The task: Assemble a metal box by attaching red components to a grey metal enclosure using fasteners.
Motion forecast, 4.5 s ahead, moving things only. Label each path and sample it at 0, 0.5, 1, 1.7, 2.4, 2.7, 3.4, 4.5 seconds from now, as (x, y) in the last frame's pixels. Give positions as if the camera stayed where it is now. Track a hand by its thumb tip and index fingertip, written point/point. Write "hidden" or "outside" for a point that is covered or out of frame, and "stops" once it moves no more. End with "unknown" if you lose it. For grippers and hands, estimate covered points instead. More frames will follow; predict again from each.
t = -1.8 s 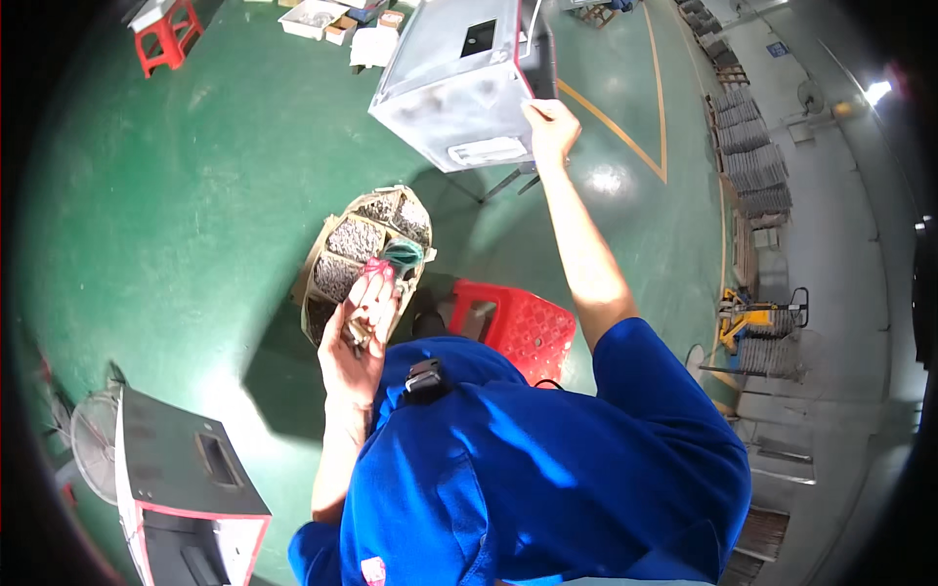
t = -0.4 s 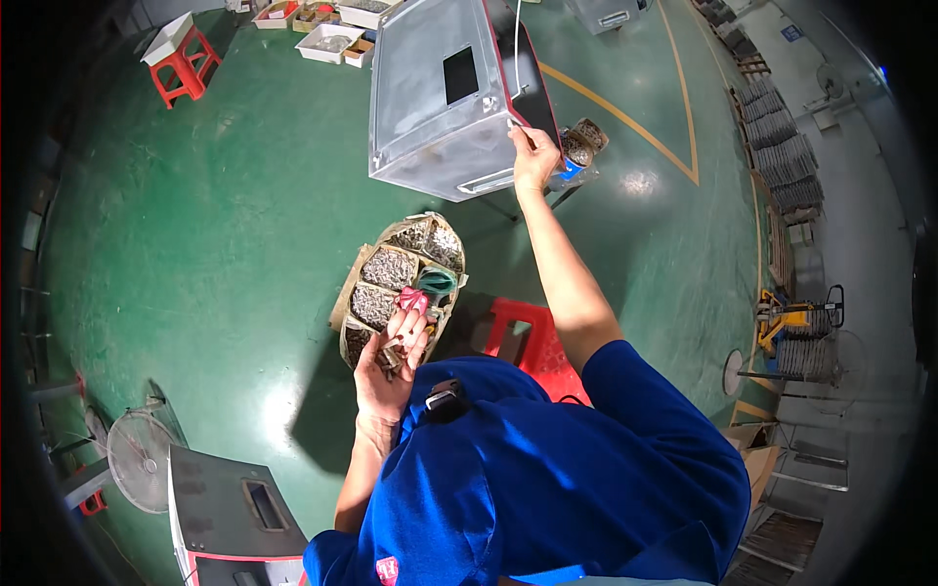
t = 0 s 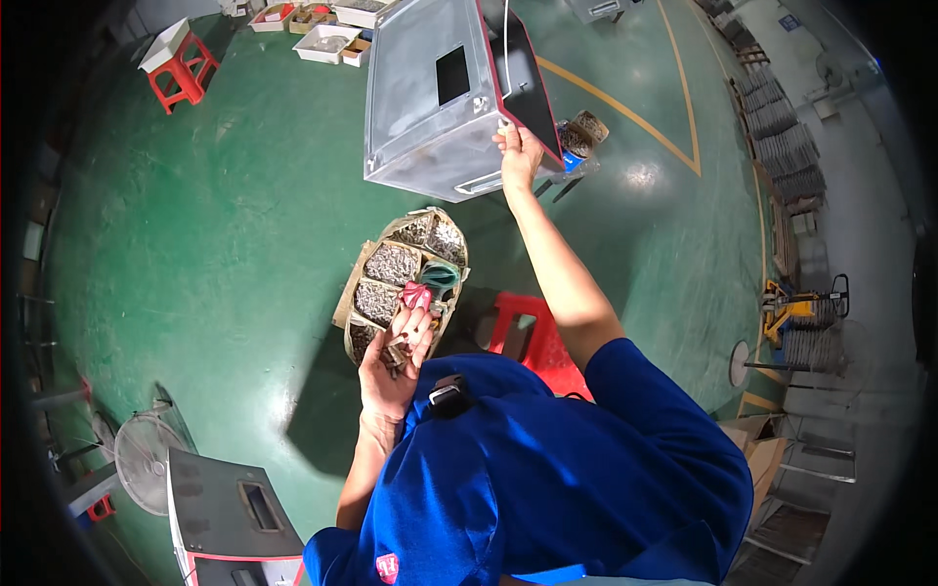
grey metal enclosure with red rim: (457, 100) (461, 122) (457, 182) (441, 174) stops
handful of small fasteners: (396, 356) (406, 360) (419, 368) (451, 367) hidden hidden hidden hidden
left hand: (379, 331)/(406, 312) (393, 335)/(414, 325) (414, 339)/(433, 344) (447, 331)/(467, 328) (460, 296)/(479, 287) (464, 295)/(483, 284) (478, 257)/(494, 250) (486, 314)/(501, 302)
right hand: (510, 124)/(503, 124) (536, 176)/(532, 169) (498, 255)/(504, 227) (472, 365)/(473, 351) (492, 313)/(486, 307) (507, 303)/(504, 298) (513, 273)/(511, 268) (514, 329)/(505, 326)

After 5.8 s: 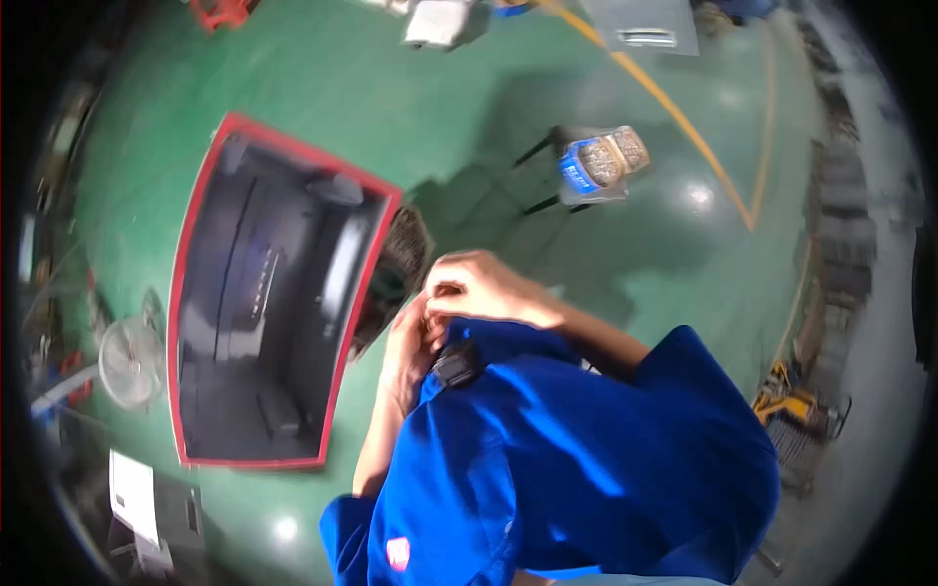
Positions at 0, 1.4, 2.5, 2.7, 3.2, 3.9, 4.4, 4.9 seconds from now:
grey metal enclosure with red rim: (642, 25) (642, 25) (642, 25) (642, 25) (642, 25) (642, 25) (642, 25) (594, 29)
handful of small fasteners: (435, 325) (510, 191) (505, 146) (533, 109) (556, 120) (588, 112) (572, 118) (561, 123)
left hand: (425, 286)/(446, 292) (507, 166)/(520, 173) (490, 122)/(510, 126) (512, 86)/(537, 77) (533, 91)/(559, 79) (563, 83)/(595, 75) (558, 100)/(578, 96) (548, 106)/(566, 105)
right hand: (435, 303)/(440, 293) (675, 45)/(679, 46) (671, 5)/(667, 13) (652, 15)/(645, 22) (590, 104)/(588, 95) (597, 135)/(602, 127) (651, 64)/(654, 59) (643, 41)/(651, 40)

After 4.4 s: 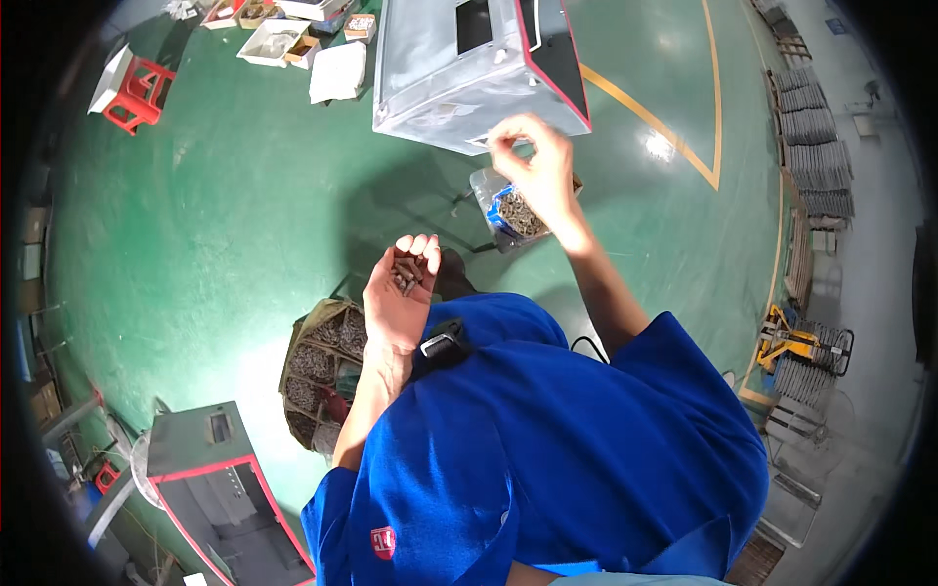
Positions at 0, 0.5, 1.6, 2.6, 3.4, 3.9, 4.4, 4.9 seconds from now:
grey metal enclosure with red rim: (476, 70) (447, 66) (466, 37) (480, 23) (456, 37) (434, 73) (432, 112) (432, 112)
handful of small fasteners: (407, 272) (402, 274) (423, 203) (370, 183) (308, 219) (302, 237) (392, 325) (496, 272)
left hand: (388, 251)/(407, 240) (385, 253)/(403, 247) (422, 172)/(439, 173) (374, 142)/(382, 158) (322, 185)/(328, 206) (319, 208)/(323, 217) (375, 299)/(382, 285) (484, 248)/(490, 233)
right hand: (494, 146)/(496, 139) (496, 89)/(503, 87) (466, 118)/(487, 97) (397, 154)/(408, 127) (388, 213)/(395, 187) (387, 229)/(384, 201) (496, 151)/(490, 139) (490, 195)/(484, 194)

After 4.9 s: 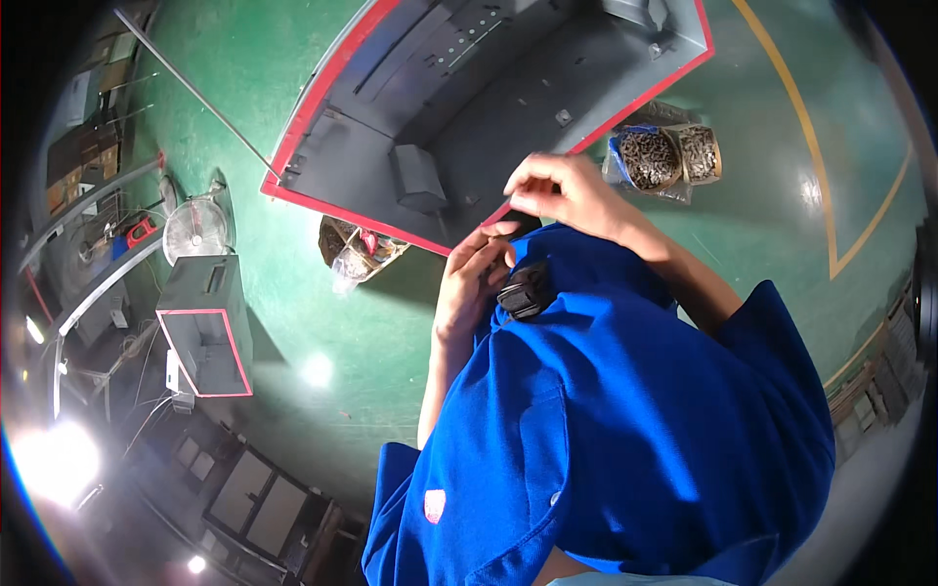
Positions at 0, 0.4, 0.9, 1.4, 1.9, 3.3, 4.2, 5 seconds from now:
handful of small fasteners: (491, 272) (515, 230) (517, 215) (515, 214) (533, 220) (487, 191) (547, 127) (588, 155)
left hand: (495, 242)/(512, 228) (498, 201)/(521, 190) (493, 179)/(521, 169) (498, 182)/(523, 172) (531, 182)/(547, 201) (484, 173)/(496, 169) (498, 113)/(548, 88) (542, 129)/(594, 107)
right hand: (525, 197)/(523, 189) (531, 226)/(525, 212) (523, 201)/(527, 195) (526, 205)/(513, 190) (544, 201)/(545, 188) (513, 116)/(515, 114) (576, 117)/(570, 106) (600, 165)/(596, 156)

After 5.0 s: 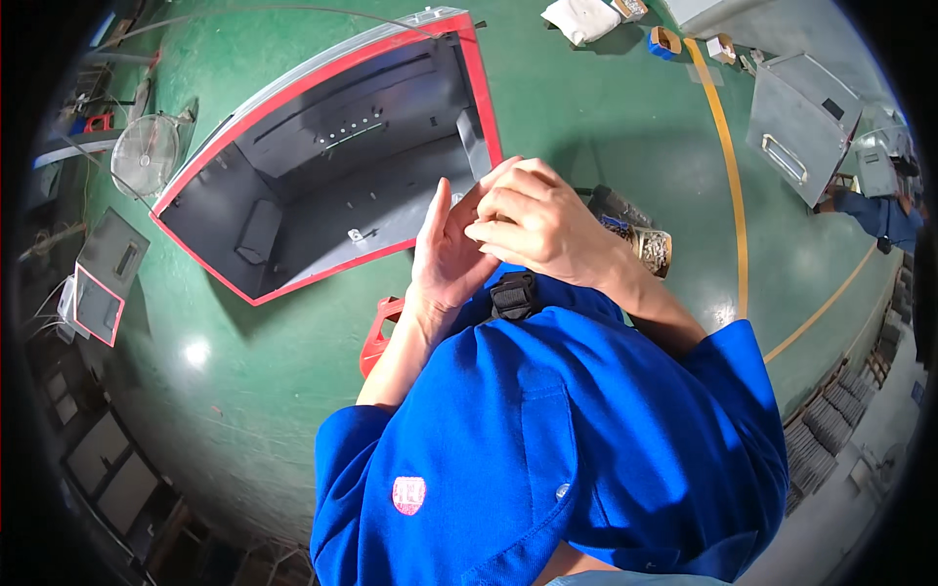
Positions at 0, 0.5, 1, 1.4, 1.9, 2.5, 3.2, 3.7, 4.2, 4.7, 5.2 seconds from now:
grey metal enclosure with red rim: (334, 161) (364, 158) (383, 143) (401, 169) (404, 175) (395, 205) (348, 272) stops
handful of small fasteners: (481, 231) (486, 241) (455, 253) (441, 247) (430, 228) (429, 220) hidden hidden hidden hidden (480, 231)
left hand: (436, 184)/(509, 173) (471, 213)/(492, 199) (441, 224)/(455, 210) (426, 213)/(438, 194) (419, 198)/(436, 185) (417, 199)/(436, 187) (423, 171)/(440, 165) (450, 176)/(484, 183) (458, 178)/(489, 184) (464, 179)/(492, 189) (489, 193)/(501, 205)
right hand: (492, 248)/(489, 235) (517, 87)/(515, 86) (453, 51)/(452, 48) (414, 51)/(423, 49) (383, 79)/(393, 76) (367, 97)/(378, 113) (412, 223)/(429, 201) (437, 220)/(456, 212) (452, 235)/(463, 223) (463, 231)/(477, 226) (490, 215)/(506, 212)

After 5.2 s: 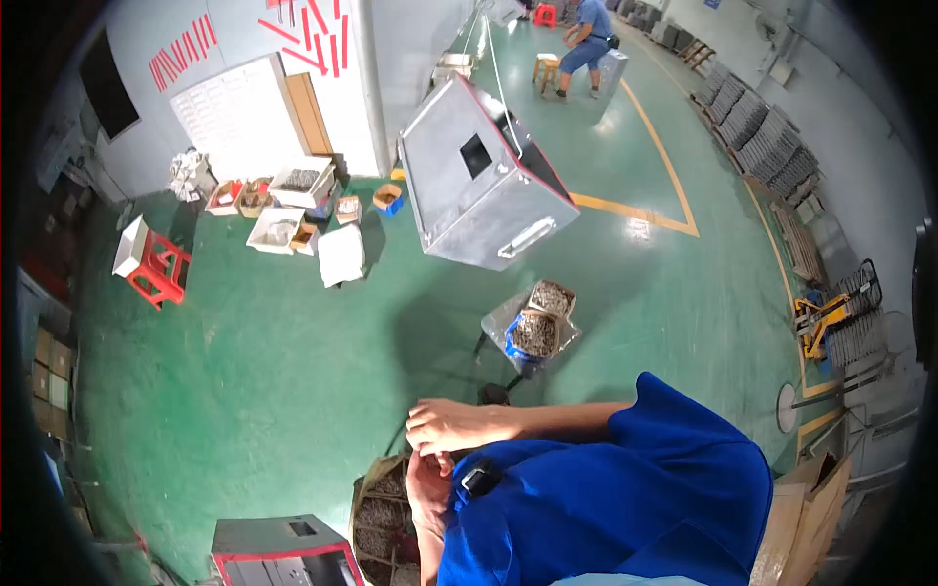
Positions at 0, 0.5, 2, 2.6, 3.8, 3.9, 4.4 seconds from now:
grey metal enclosure with red rim: (481, 176) (481, 176) (481, 176) (481, 176) (483, 207) (478, 211) (467, 224)
handful of small fasteners: (438, 469) (441, 457) (508, 448) (573, 415) (595, 393) stops
left hand: (414, 448)/(427, 445) (422, 431)/(431, 428) (486, 418)/(501, 433) (548, 389)/(567, 404) (580, 380)/(587, 375) stops
right hand: (423, 458)/(428, 447) (431, 444)/(435, 432) (497, 423)/(500, 421) (575, 385)/(574, 380) (561, 314)/(564, 304) (554, 318)/(558, 307) (539, 355)/(530, 344)

